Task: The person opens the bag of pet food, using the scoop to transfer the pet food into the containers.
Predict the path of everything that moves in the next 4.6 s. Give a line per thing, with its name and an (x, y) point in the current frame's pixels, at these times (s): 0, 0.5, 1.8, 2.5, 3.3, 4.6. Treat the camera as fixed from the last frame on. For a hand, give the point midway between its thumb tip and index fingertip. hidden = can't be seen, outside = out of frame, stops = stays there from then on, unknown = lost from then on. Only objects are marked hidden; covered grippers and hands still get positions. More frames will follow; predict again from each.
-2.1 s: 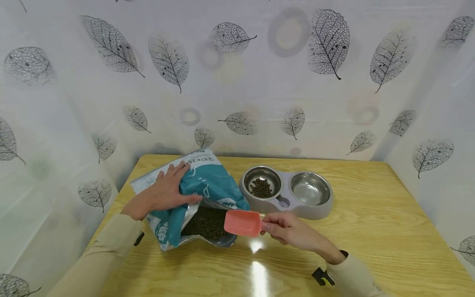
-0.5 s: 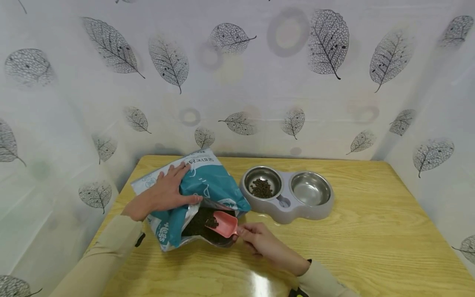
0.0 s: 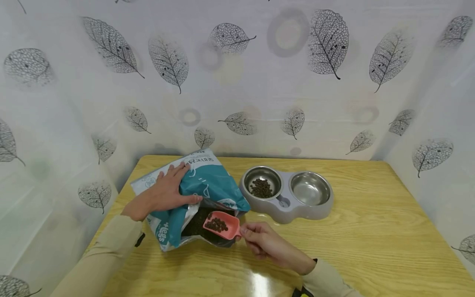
pink plastic scoop: (224, 225) (228, 216) (272, 185) (274, 181) (247, 221) (225, 233)
right hand: (238, 237) (244, 229) (275, 195) (280, 195) (267, 230) (237, 240)

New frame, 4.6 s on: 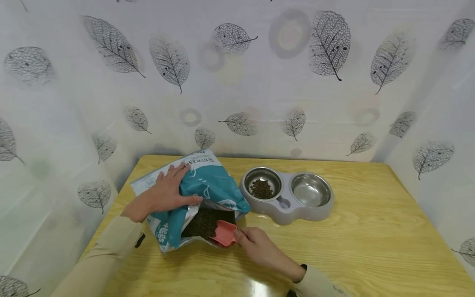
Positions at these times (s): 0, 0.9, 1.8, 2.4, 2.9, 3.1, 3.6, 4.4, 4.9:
pink plastic scoop: (226, 233) (226, 225) (264, 188) (275, 181) (275, 178) (263, 186) (236, 230) (225, 233) (225, 228)
right hand: (237, 241) (242, 236) (274, 201) (280, 195) (279, 192) (274, 200) (252, 238) (234, 241) (239, 238)

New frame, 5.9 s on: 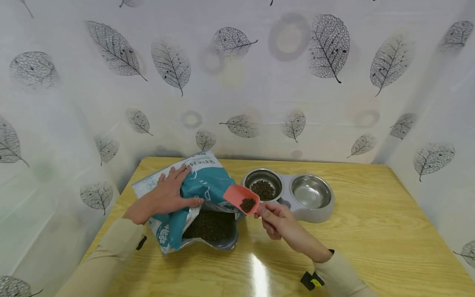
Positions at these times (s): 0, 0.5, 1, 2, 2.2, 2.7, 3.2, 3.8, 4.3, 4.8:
pink plastic scoop: (243, 200) (270, 184) (270, 184) (253, 210) (242, 230) (234, 237) (229, 236) (226, 232) (225, 234) (224, 229)
right hand: (257, 214) (276, 195) (276, 197) (272, 218) (260, 235) (244, 244) (237, 240) (237, 240) (240, 241) (242, 238)

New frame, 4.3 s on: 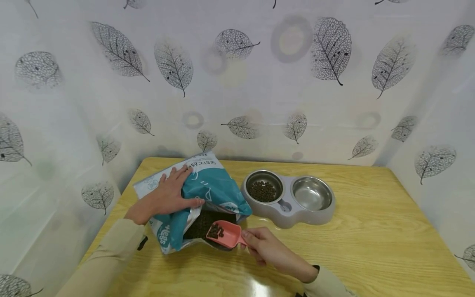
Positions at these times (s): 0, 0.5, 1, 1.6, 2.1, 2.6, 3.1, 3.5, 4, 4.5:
pink plastic scoop: (226, 234) (225, 230) (233, 216) (270, 189) (277, 184) (278, 179) (263, 197) (240, 231) (232, 239) (224, 237)
right hand: (241, 242) (243, 239) (250, 228) (279, 199) (283, 196) (286, 193) (279, 211) (258, 239) (241, 247) (234, 246)

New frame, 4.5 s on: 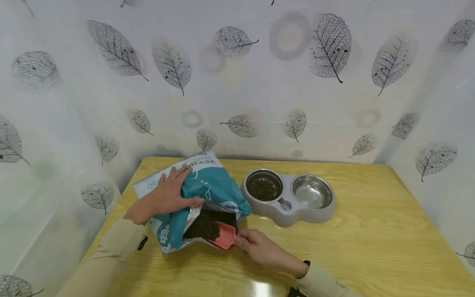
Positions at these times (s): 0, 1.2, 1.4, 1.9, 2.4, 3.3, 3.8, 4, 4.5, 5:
pink plastic scoop: (224, 236) (229, 232) (229, 225) (237, 214) (259, 196) (272, 184) (274, 184) (275, 181) (267, 189) (240, 228)
right hand: (234, 246) (246, 244) (247, 239) (256, 227) (269, 208) (279, 196) (282, 195) (284, 195) (280, 202) (259, 236)

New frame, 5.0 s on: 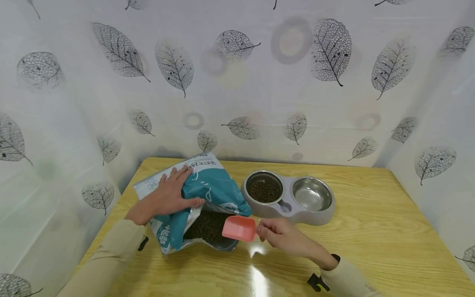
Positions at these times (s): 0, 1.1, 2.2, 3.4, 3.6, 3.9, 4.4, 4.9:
pink plastic scoop: (240, 229) (226, 238) (226, 232) (271, 189) (276, 187) (276, 185) (276, 183) (266, 191)
right hand: (259, 237) (234, 244) (242, 241) (277, 200) (282, 198) (282, 199) (284, 198) (278, 205)

